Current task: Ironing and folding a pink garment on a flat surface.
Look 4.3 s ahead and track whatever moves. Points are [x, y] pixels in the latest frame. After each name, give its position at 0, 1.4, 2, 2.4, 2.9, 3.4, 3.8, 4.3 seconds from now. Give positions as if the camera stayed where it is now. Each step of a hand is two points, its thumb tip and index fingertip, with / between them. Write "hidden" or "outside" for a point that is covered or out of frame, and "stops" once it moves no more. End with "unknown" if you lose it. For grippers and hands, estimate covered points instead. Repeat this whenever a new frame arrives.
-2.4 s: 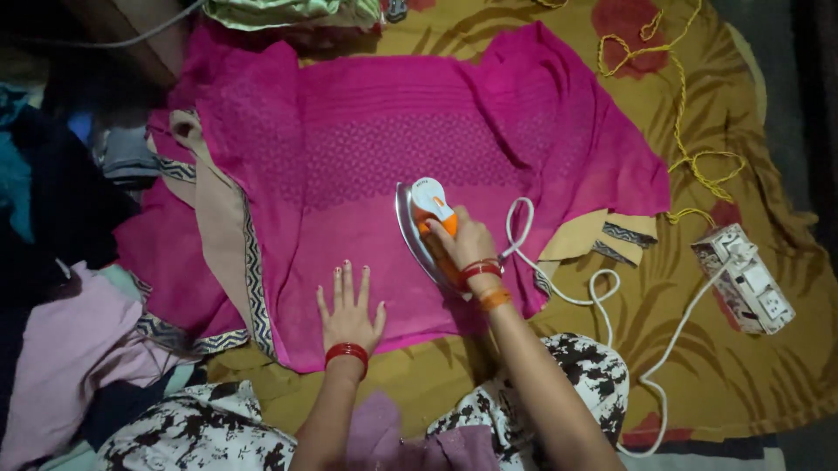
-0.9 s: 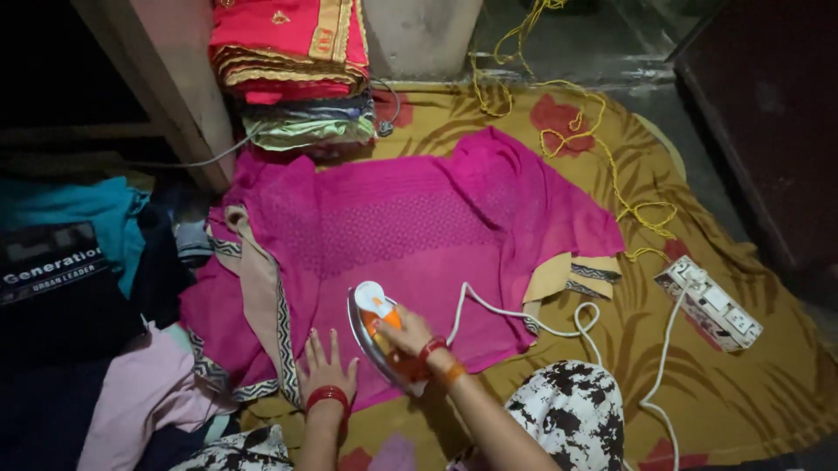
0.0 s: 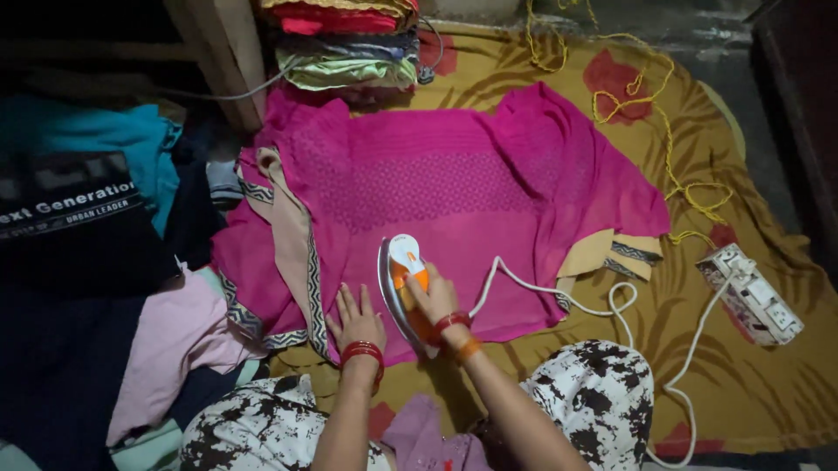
orange and white electric iron: [410, 290] [484, 251] [511, 224] [524, 235] [508, 229] [488, 198] [471, 190] [448, 202]
left hand: [378, 315]/[360, 286] [431, 258]/[417, 227] [432, 256]/[419, 225] [428, 260]/[416, 229] [425, 267]/[414, 235] [429, 269]/[416, 238] stops
right hand: [408, 275]/[419, 265] [491, 231]/[501, 237] [519, 206]/[529, 210] [530, 217]/[543, 219] [514, 218]/[527, 210] [490, 186]/[505, 181] [476, 182]/[489, 171] [448, 193]/[467, 189]

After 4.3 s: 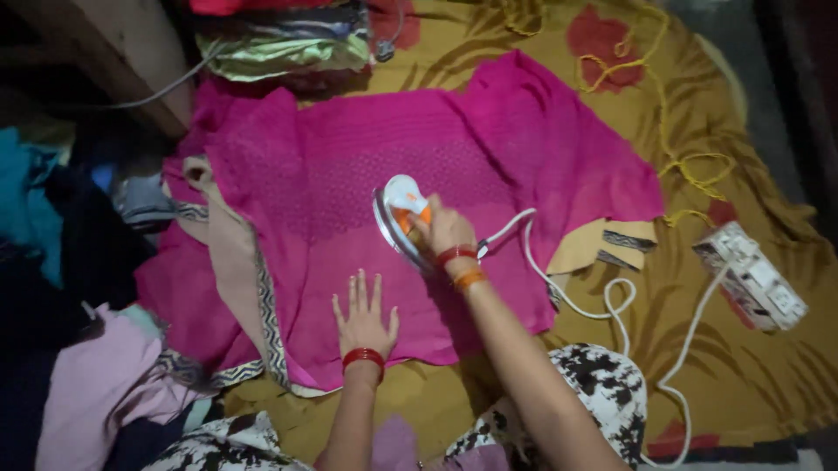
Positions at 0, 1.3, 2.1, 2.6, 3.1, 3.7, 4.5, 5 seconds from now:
orange and white electric iron: [409, 225] [389, 214] [411, 255] [430, 238] [459, 238] [498, 238] [494, 248] [452, 219]
left hand: [393, 308]/[374, 272] [388, 308]/[364, 276] [391, 309]/[368, 278] [393, 307]/[370, 275] [415, 277]/[400, 244] [412, 282]/[396, 248] [404, 300]/[387, 265] [402, 309]/[384, 272]
right hand: [407, 216]/[430, 208] [401, 211]/[408, 193] [423, 252]/[433, 238] [433, 229]/[440, 222] [467, 223]/[476, 223] [506, 222]/[517, 225] [501, 233]/[511, 227] [458, 218]/[469, 203]

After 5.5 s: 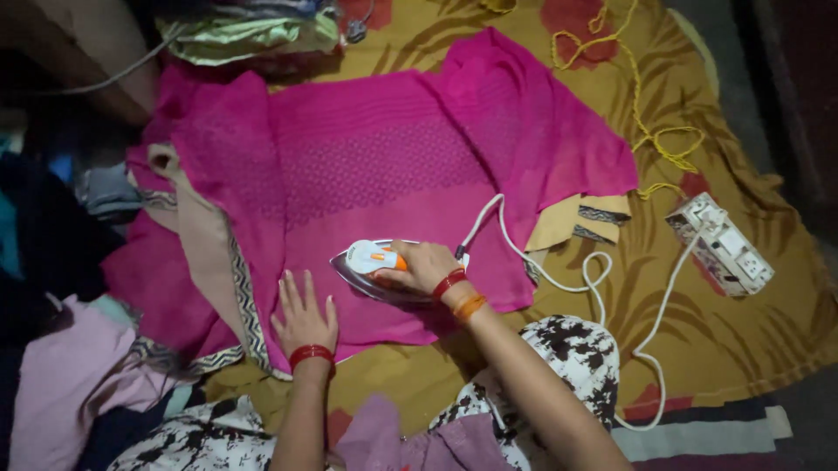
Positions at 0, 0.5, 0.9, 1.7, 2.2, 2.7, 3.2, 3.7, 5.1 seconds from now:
orange and white electric iron: [385, 272] [336, 215] [339, 282] [357, 257] [467, 266] [435, 282] [408, 280] [370, 276] [395, 267]
left hand: [334, 299]/[310, 270] [324, 302]/[296, 274] [315, 303]/[283, 279] [326, 305]/[321, 296] [355, 340]/[352, 321] [363, 343]/[349, 332] [354, 329]/[340, 323] [341, 327]/[317, 293] [379, 319]/[364, 284]
right hand: [378, 271]/[392, 248] [328, 206]/[355, 196] [331, 280]/[352, 255] [351, 251]/[368, 231] [487, 255]/[481, 243] [451, 268]/[442, 258] [423, 267]/[420, 258] [384, 264]/[387, 252] [396, 249]/[417, 243]

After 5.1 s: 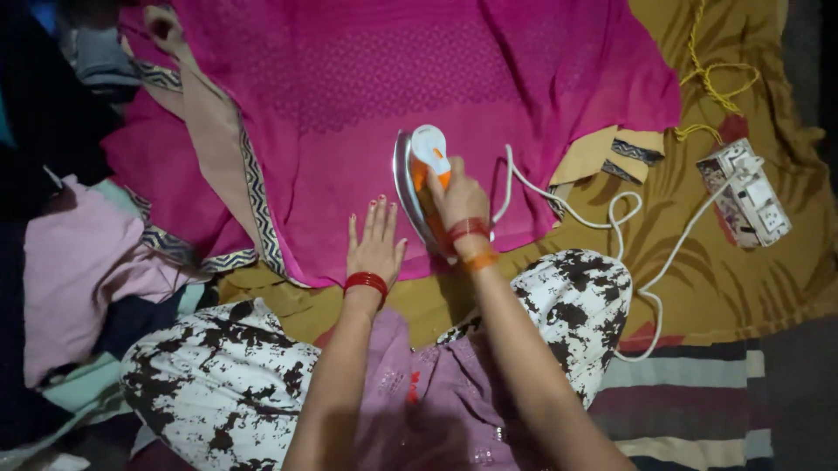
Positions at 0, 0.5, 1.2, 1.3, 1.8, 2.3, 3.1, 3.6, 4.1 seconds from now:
orange and white electric iron: [427, 188] [473, 181] [496, 130] [481, 137] [451, 106] [430, 86] [388, 41] [372, 111] [364, 29]
left hand: [403, 241]/[391, 204] [409, 239]/[398, 202] [401, 208]/[382, 171] [400, 206]/[381, 169] [375, 180]/[347, 148] [378, 181]/[350, 148] stops
right hand: [431, 169]/[452, 166] [480, 158]/[500, 159] [503, 107]/[522, 103] [493, 124]/[509, 115] [456, 95]/[478, 87] [443, 77]/[458, 64] [383, 20]/[411, 15] [368, 96]/[393, 85] [354, 8]/[383, 1]

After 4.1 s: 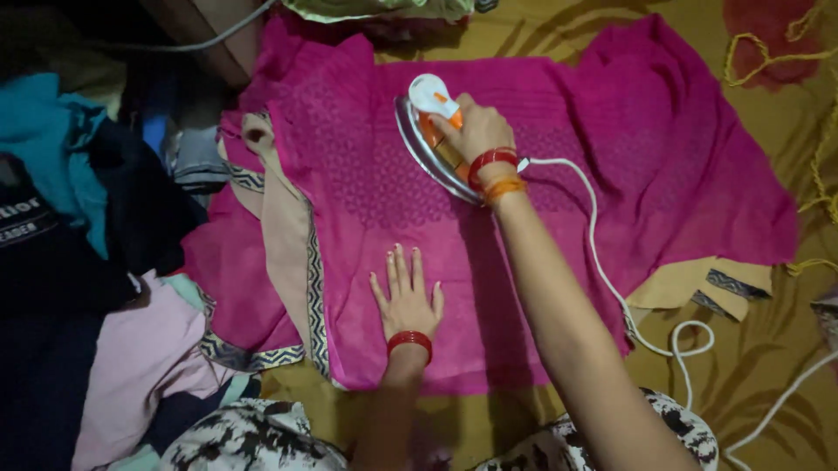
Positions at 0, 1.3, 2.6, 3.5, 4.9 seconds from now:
orange and white electric iron: [437, 140] [449, 152] [542, 142] [551, 179] [490, 141]
right hand: [431, 122]/[460, 114] [447, 127]/[475, 125] [545, 109]/[575, 112] [557, 151]/[588, 155] [487, 115]/[519, 111]

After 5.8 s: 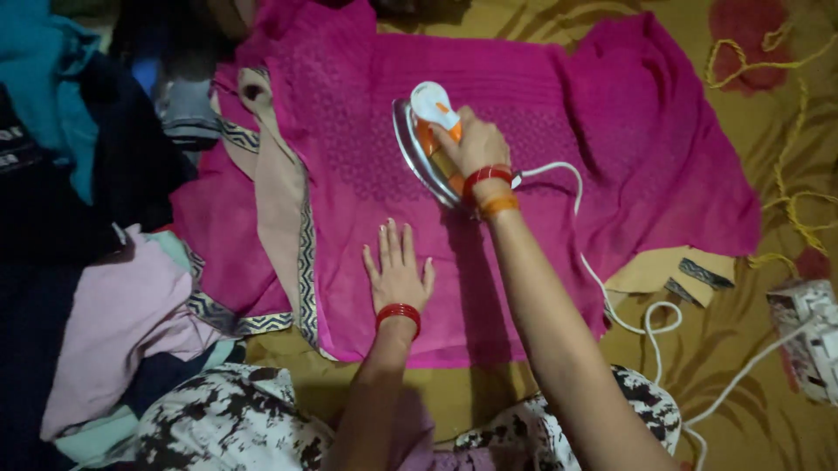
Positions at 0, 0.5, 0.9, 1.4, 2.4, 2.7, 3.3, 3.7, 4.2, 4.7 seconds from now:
orange and white electric iron: [435, 145] [426, 189] [423, 224] [420, 240] [430, 302] [429, 256] [494, 268] [510, 209] [545, 241] [569, 237]
left hand: [427, 259]/[402, 225] [421, 275]/[398, 237] [395, 285]/[365, 251] [399, 301]/[368, 256] [400, 299]/[391, 262] [395, 295]/[384, 259] [445, 262]/[438, 225] stops
right hand: [432, 129]/[460, 125] [424, 175]/[450, 169] [426, 212]/[451, 201] [418, 227]/[443, 214] [444, 284]/[450, 279] [444, 240]/[457, 238] [512, 248]/[520, 259] [527, 187]/[533, 198] [564, 221]/[572, 227] [590, 217]/[595, 223]

